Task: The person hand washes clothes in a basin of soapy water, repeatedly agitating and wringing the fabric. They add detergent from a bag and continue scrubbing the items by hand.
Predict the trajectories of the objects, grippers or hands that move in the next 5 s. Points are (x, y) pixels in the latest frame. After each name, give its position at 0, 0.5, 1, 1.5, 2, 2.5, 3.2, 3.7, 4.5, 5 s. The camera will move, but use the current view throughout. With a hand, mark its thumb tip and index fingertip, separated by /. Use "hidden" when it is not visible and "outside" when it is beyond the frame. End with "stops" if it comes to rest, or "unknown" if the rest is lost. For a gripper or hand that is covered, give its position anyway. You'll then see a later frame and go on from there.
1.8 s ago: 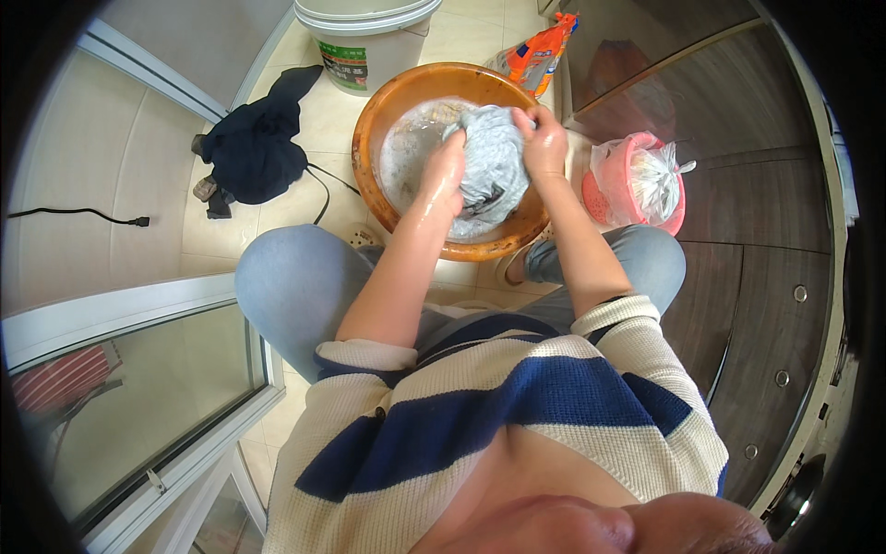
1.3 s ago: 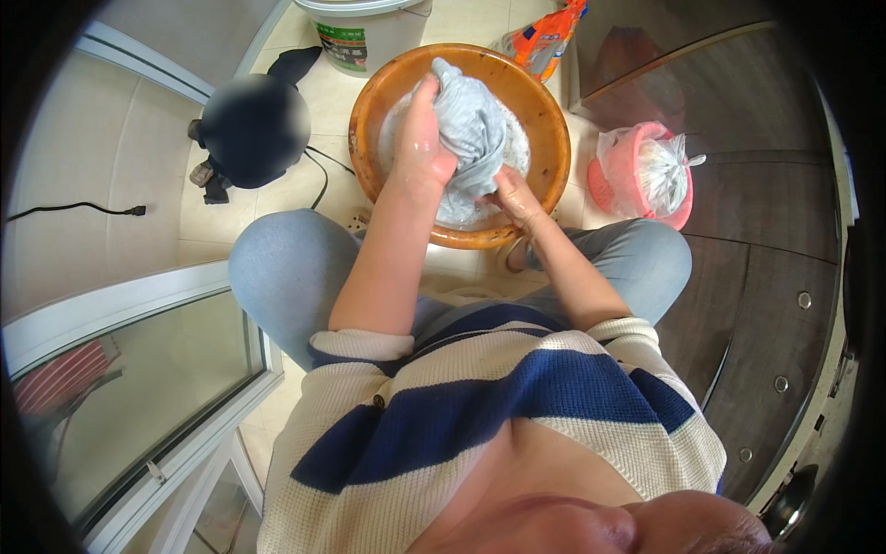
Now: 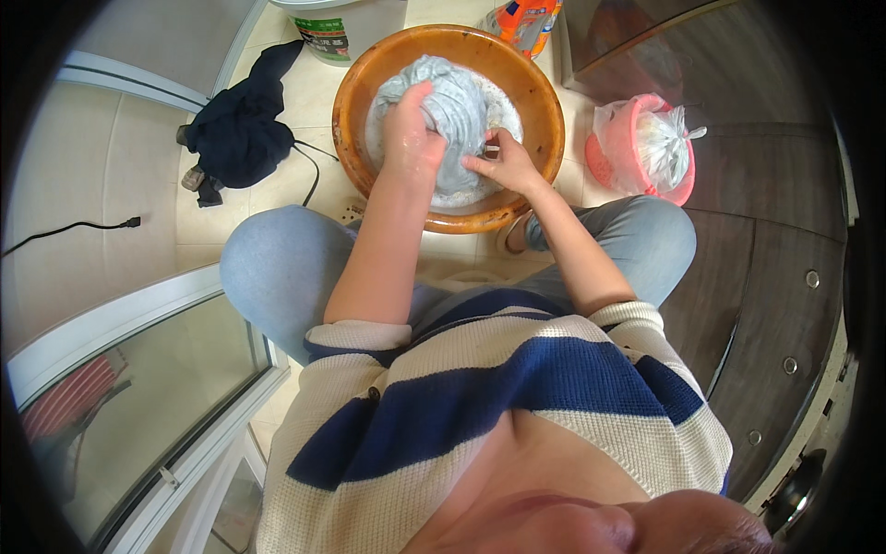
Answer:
light grey garment: (450, 118) (455, 128) (459, 126) (461, 131) (463, 137) (480, 120) (473, 133) (489, 121) (467, 132) (462, 133)
left hand: (423, 82)/(433, 76) (426, 113)/(440, 124) (441, 110)/(454, 109) (428, 106)/(439, 113) (430, 105)/(445, 109) (438, 113)/(452, 131) (477, 107)/(450, 109) (447, 117)/(452, 121) (425, 100)/(446, 97) (449, 112)/(459, 112)
right hand: (464, 161)/(478, 136) (486, 136)/(492, 126) (464, 81)/(480, 83) (487, 103)/(497, 108) (501, 121)/(492, 130) (519, 92)/(510, 93) (505, 109)/(495, 116) (584, 66)/(567, 59) (472, 150)/(475, 154) (486, 130)/(485, 142)

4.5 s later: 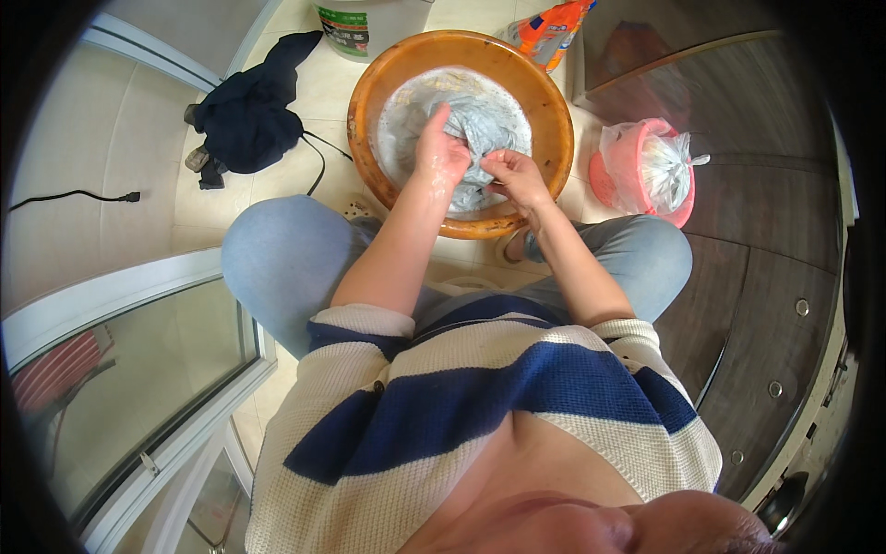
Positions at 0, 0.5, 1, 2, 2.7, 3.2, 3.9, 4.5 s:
light grey garment: (479, 138) (474, 139) (493, 141) (503, 147) (472, 140) (453, 140) (449, 138) (449, 126)
left hand: (443, 102)/(462, 102) (464, 117)/(473, 119) (455, 113)/(481, 125) (484, 110)/(477, 104) (458, 137)/(437, 103) (466, 170)/(459, 120) (451, 161)/(441, 121) (448, 126)/(468, 131)
right hand: (482, 157)/(485, 161) (497, 139)/(495, 151) (441, 190)/(459, 180) (530, 126)/(509, 137) (518, 131)/(530, 130) (468, 149)/(476, 126) (475, 151)/(484, 134) (432, 187)/(441, 157)

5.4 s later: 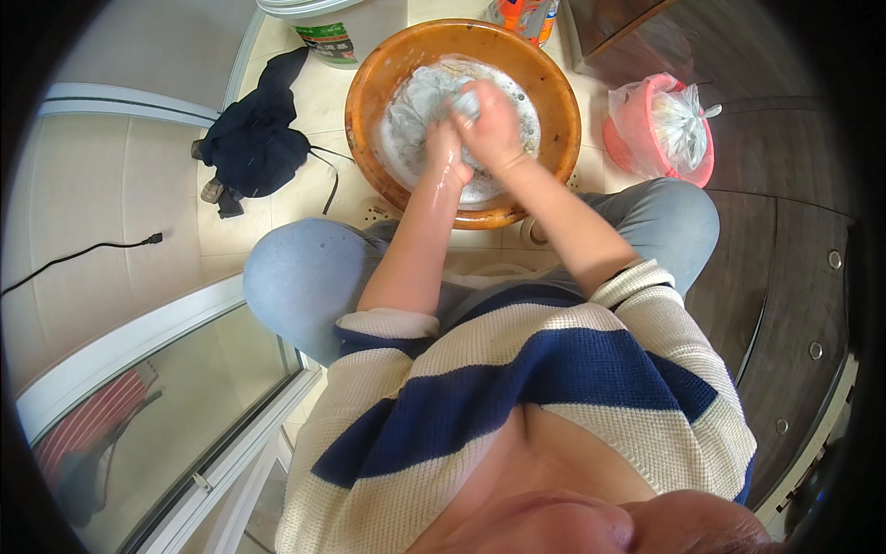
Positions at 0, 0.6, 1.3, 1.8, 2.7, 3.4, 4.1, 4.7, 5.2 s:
light grey garment: (426, 118) (463, 133) (467, 141) (502, 114) (465, 149) (465, 147) (492, 129) (473, 143) (500, 136)
left hand: (453, 112)/(464, 108) (543, 184)/(538, 154) (447, 100)/(465, 100) (470, 104)/(443, 95) (477, 159)/(443, 120) (457, 161)/(439, 130) (479, 128)/(453, 110) (472, 143)/(453, 138) (470, 128)/(480, 140)
right hand: (448, 108)/(461, 92) (501, 131)/(505, 135) (481, 118)/(476, 111) (578, 87)/(569, 83) (471, 142)/(475, 127) (485, 143)/(486, 120) (531, 101)/(541, 89) (508, 146)/(517, 144) (516, 118)/(512, 100)

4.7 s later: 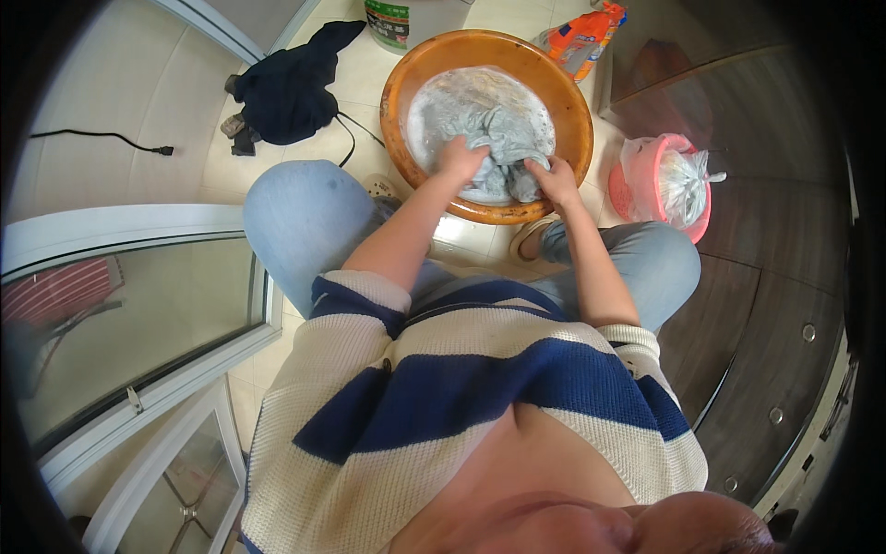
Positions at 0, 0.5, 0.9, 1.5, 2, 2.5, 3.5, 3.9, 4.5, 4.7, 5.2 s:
light grey garment: (496, 150) (523, 147) (518, 141) (514, 127) (507, 130) (484, 146) (480, 123) (511, 141) (515, 149) (501, 143) (523, 127)
left hand: (495, 149)/(478, 141) (498, 133)/(502, 150) (502, 114)/(500, 120) (488, 90)/(482, 87) (478, 122)/(498, 127) (468, 112)/(477, 119) (475, 119)/(501, 127) (486, 116)/(497, 115) (494, 105)/(495, 111) (488, 94)/(483, 101) (463, 93)/(460, 93)
right hand: (526, 161)/(534, 163) (543, 133)/(543, 118) (522, 104)/(538, 105) (559, 111)/(543, 109) (453, 157)/(475, 134) (488, 124)/(496, 114) (474, 147)/(491, 126) (516, 97)/(524, 99) (539, 112)/(538, 121) (521, 142)/(516, 146) (582, 105)/(574, 104)

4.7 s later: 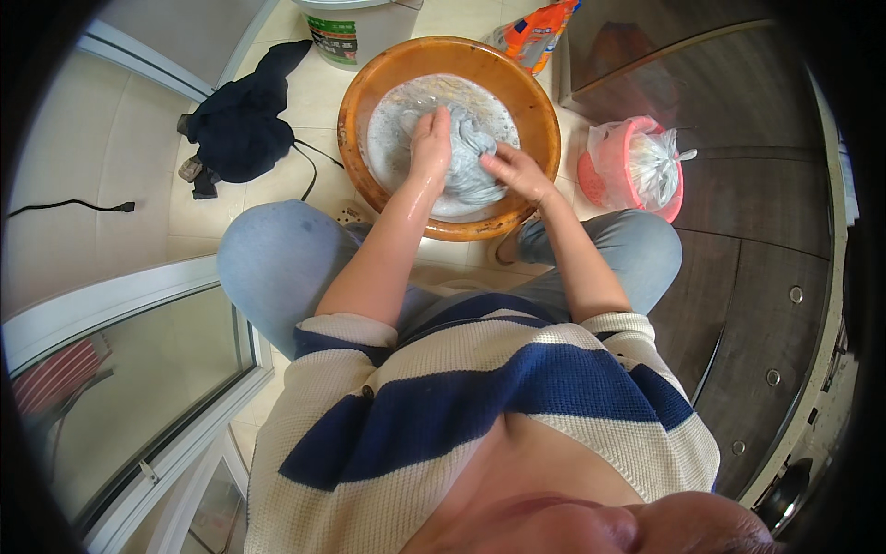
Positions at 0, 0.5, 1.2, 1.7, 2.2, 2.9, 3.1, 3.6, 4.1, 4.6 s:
light grey garment: (467, 155) (488, 137) (493, 155) (503, 111) (441, 134) (466, 140) (483, 144) (452, 153) (450, 148) (458, 180)
left hand: (448, 108)/(443, 114) (422, 108)/(417, 107) (452, 110)/(446, 114) (428, 86)/(449, 81) (447, 132)/(466, 130) (449, 125)/(462, 124) (459, 130)/(443, 122) (436, 141)/(453, 147) (450, 132)/(426, 115) (469, 160)/(464, 155)
right hand: (487, 151)/(482, 154) (548, 107)/(539, 107) (515, 117)/(500, 120) (581, 124)/(557, 112) (417, 171)/(428, 152) (475, 119)/(489, 116) (520, 129)/(524, 132) (424, 184)/(434, 169) (488, 130)/(491, 132) (476, 136)/(462, 150)

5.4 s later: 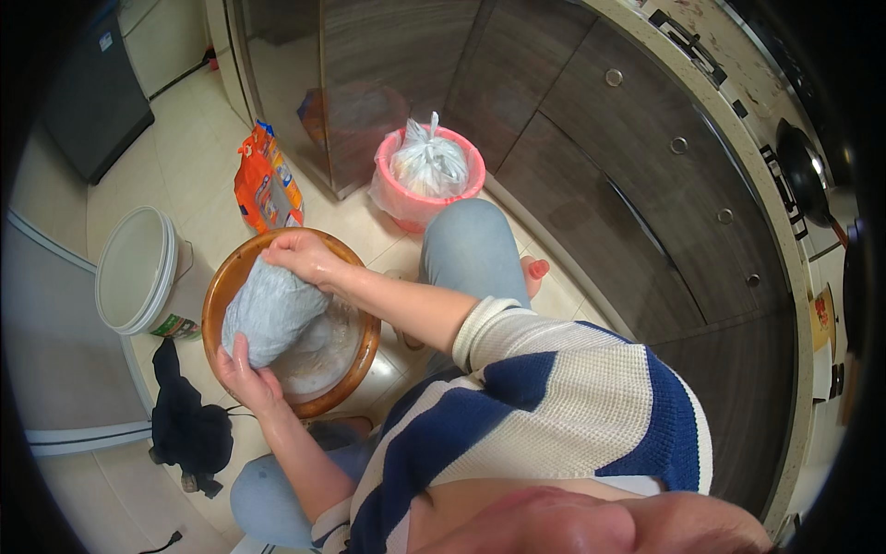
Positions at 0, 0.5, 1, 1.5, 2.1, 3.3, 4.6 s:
light grey garment: (274, 312) (301, 326) (305, 333) (289, 324) (281, 332) (295, 327) (313, 331)
left hand: (235, 336)/(230, 326) (273, 336)/(293, 327) (264, 323)/(268, 318) (252, 325)/(262, 320) (231, 337)/(238, 327) (234, 335)/(253, 340) (267, 319)/(266, 310)
right hand: (264, 254)/(268, 264) (285, 371)/(292, 367) (326, 322)/(334, 329) (300, 310)/(301, 313) (318, 287)/(323, 293) (303, 307)/(294, 309) (292, 273)/(301, 276)

